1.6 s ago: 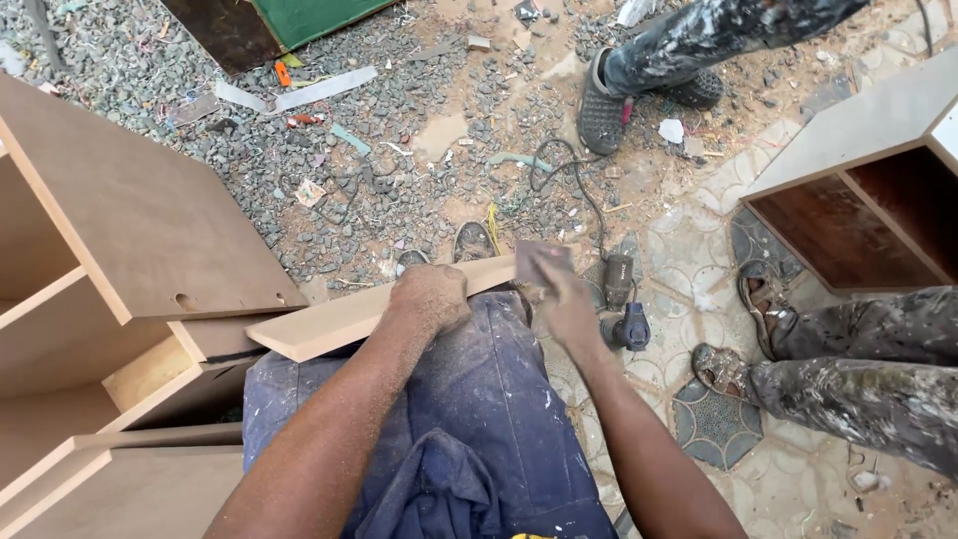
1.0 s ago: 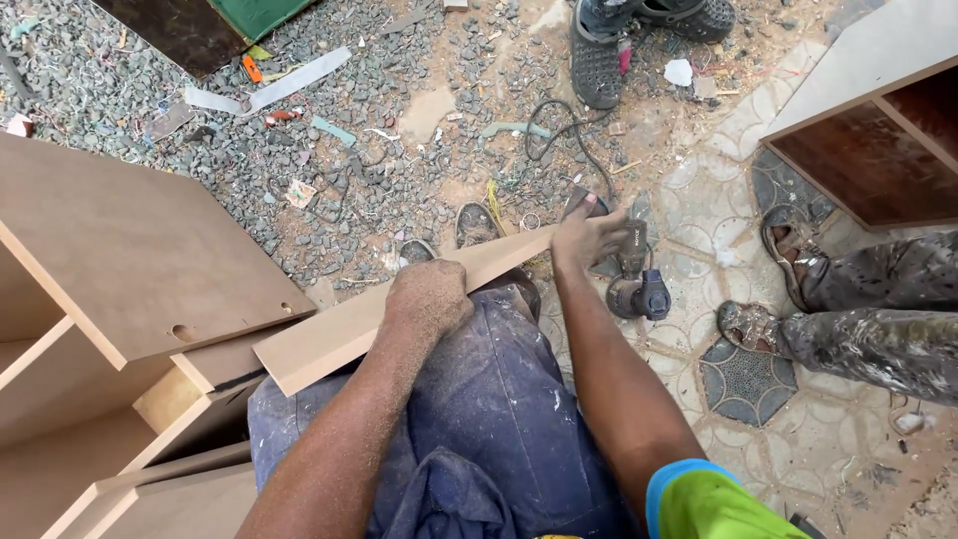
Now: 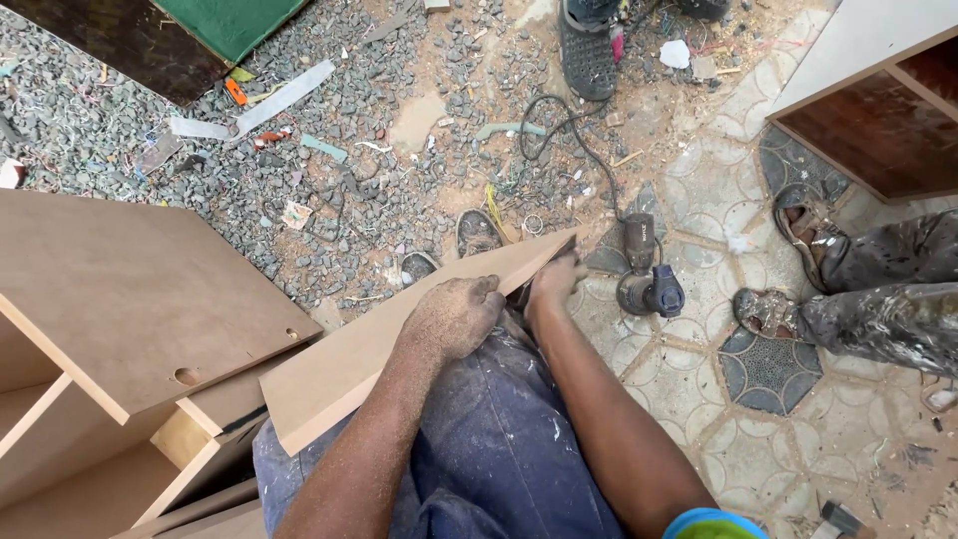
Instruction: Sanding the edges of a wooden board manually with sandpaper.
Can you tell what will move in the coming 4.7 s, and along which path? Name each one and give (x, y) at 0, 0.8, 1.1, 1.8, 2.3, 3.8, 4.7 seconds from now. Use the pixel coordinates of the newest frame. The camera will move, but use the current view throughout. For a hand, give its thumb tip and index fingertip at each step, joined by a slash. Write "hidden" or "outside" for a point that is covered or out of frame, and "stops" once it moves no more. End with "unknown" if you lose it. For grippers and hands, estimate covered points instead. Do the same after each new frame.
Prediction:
light brown wooden board: (401, 332) (408, 322) (414, 327) (414, 329) (419, 328) (425, 328) (427, 323)
folded sandpaper with teal backing: (551, 269) (521, 254) (526, 269) (567, 252) (511, 280) (587, 230) (571, 218)
left hand: (493, 290)/(495, 292) (493, 271)/(484, 265) (493, 268)/(487, 273) (481, 262)/(482, 251) (484, 257)/(472, 230) (492, 306)/(492, 298) (497, 302)/(488, 274)
right hand: (570, 245)/(558, 242) (521, 242)/(544, 228) (510, 300)/(541, 252) (548, 289)/(552, 252) (532, 294)/(518, 260) (573, 249)/(569, 224) (588, 239)/(565, 218)

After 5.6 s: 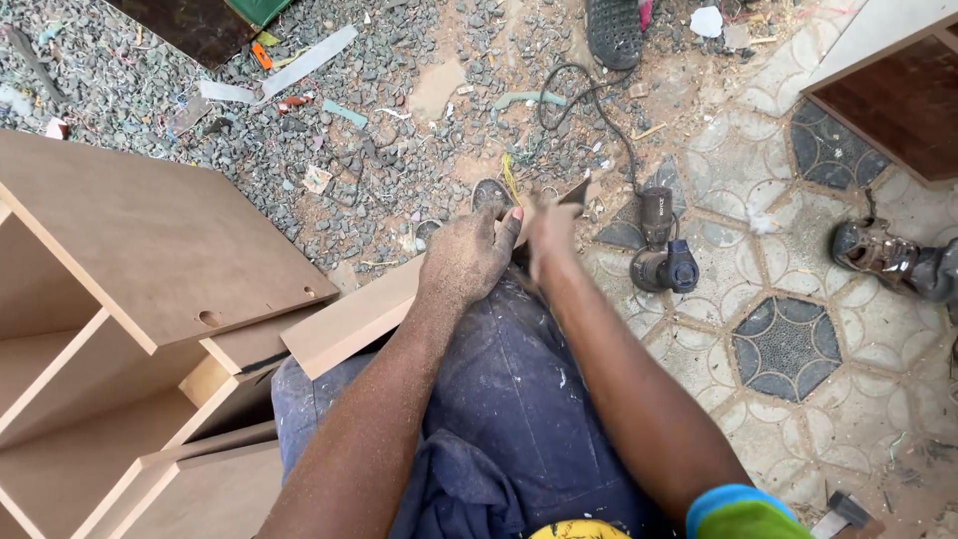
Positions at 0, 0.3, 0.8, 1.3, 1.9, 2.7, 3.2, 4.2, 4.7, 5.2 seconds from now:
folded sandpaper with teal backing: (566, 202) (593, 202) (566, 203) (567, 195) (610, 191) (593, 191) (513, 253) (556, 192) (544, 191) (548, 228)
left hand: (514, 215)/(505, 231) (513, 210)/(507, 232) (508, 219)/(498, 226) (512, 219)/(501, 223) (511, 223)/(497, 223) (508, 217)/(493, 222) (504, 198)/(487, 204) (507, 189)/(478, 183) (512, 191)/(484, 186) (516, 191)/(490, 192)
right hand: (559, 190)/(574, 206) (605, 152)/(613, 175) (556, 240)/(563, 190) (566, 232)/(568, 189) (598, 220)/(593, 185) (585, 225)/(581, 189) (536, 265)/(517, 242) (564, 223)/(543, 182) (556, 237)/(560, 177) (528, 216)/(540, 214)

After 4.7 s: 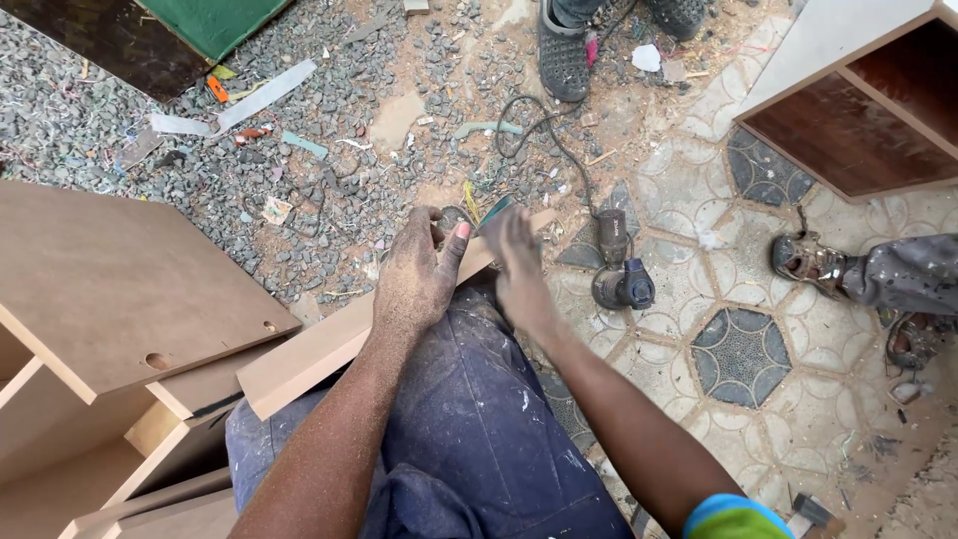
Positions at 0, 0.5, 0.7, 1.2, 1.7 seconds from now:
folded sandpaper with teal backing: (498, 225) (504, 261) (543, 235) (542, 219) (489, 256)
right hand: (512, 269)/(513, 212) (484, 250)/(496, 247) (527, 216)/(539, 224) (533, 262)/(537, 215) (508, 292)/(502, 242)

